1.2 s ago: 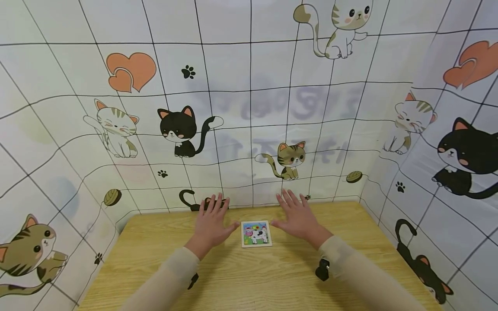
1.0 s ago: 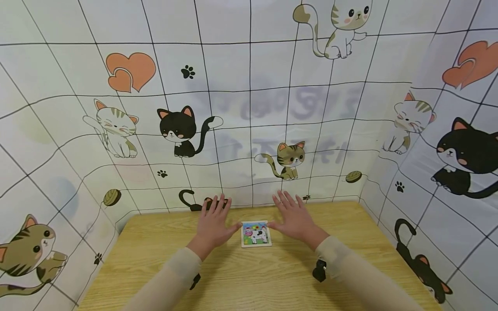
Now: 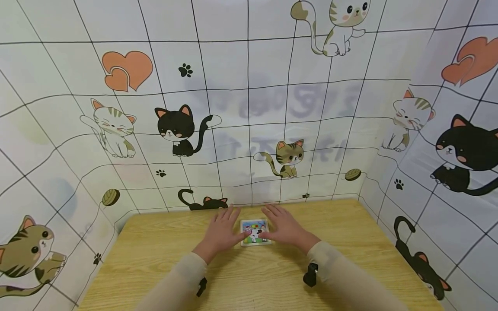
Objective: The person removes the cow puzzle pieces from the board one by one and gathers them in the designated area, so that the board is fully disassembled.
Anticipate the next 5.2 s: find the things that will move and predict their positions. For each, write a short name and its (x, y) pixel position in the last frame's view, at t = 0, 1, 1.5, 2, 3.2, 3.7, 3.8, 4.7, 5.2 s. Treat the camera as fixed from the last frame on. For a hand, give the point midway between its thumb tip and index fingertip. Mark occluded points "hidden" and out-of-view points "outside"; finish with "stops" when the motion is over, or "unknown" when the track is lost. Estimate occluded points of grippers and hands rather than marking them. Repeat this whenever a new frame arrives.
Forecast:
left hand: (247, 221) (251, 230) stops
right hand: (264, 222) (260, 228) (255, 229) (248, 229) (246, 229) (246, 229) (246, 229) (248, 225) (252, 223)

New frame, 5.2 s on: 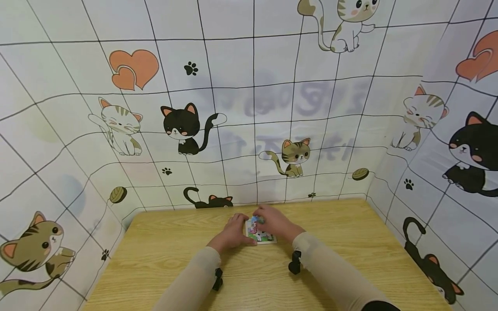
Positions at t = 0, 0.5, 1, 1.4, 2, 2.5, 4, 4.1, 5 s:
blue and pink corner puzzle piece: (254, 219) (263, 216) (274, 213) (280, 213) (287, 214) (288, 215) (288, 218) (288, 218) hidden
right hand: (257, 222) (265, 219) (276, 214) (283, 215) (290, 215) (293, 217) (291, 220) (291, 219) (268, 224)

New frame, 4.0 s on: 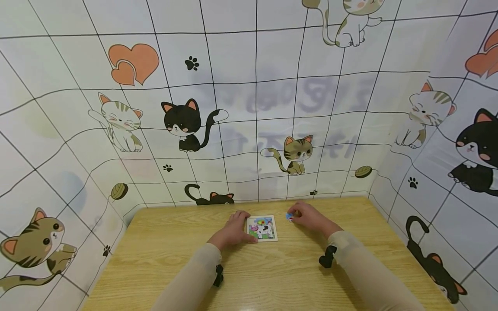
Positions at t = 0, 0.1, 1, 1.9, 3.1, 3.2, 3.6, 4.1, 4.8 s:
right hand: (293, 217) (292, 217) (269, 222) (260, 223) (261, 224) (261, 224) (261, 222) stops

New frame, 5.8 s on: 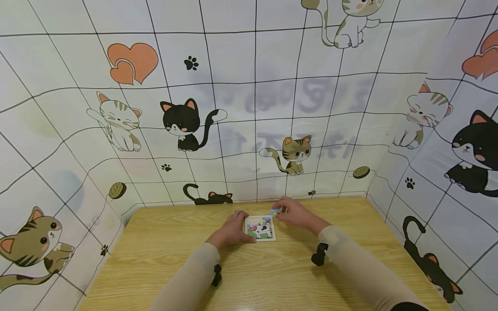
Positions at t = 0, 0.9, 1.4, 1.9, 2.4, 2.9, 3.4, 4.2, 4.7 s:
blue and yellow edge puzzle piece: (275, 212) (293, 209) (299, 210) (300, 212) (299, 215) (298, 216) (299, 216) hidden hidden
right hand: (277, 213) (294, 211) (300, 212) (302, 214) (301, 218) (301, 218) (301, 218) (292, 212) (279, 216)

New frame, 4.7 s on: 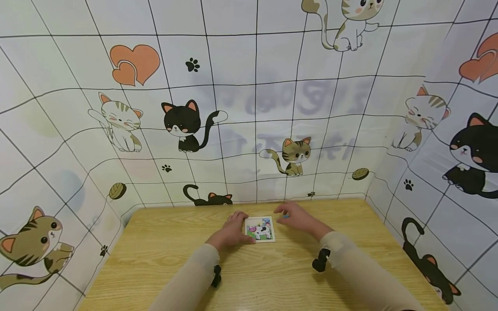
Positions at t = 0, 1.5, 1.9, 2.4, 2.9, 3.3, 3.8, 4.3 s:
right hand: (279, 217) (266, 226) (267, 227) (267, 226) (266, 223) (267, 222) (270, 222) (275, 220)

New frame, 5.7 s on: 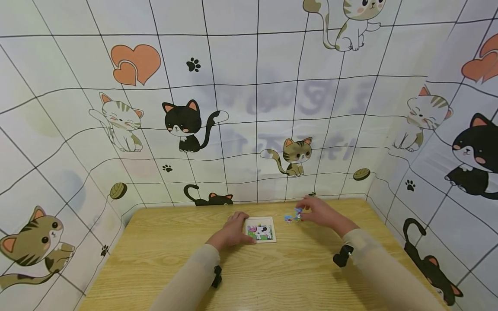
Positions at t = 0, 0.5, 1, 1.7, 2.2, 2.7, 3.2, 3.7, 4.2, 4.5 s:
blue corner puzzle piece with dark spot: (299, 211) (305, 210) (310, 210) (313, 216) stops
right hand: (301, 212) (308, 211) (313, 212) (316, 217) (316, 218) (315, 219) (315, 219) (310, 215) (284, 218) (269, 223)

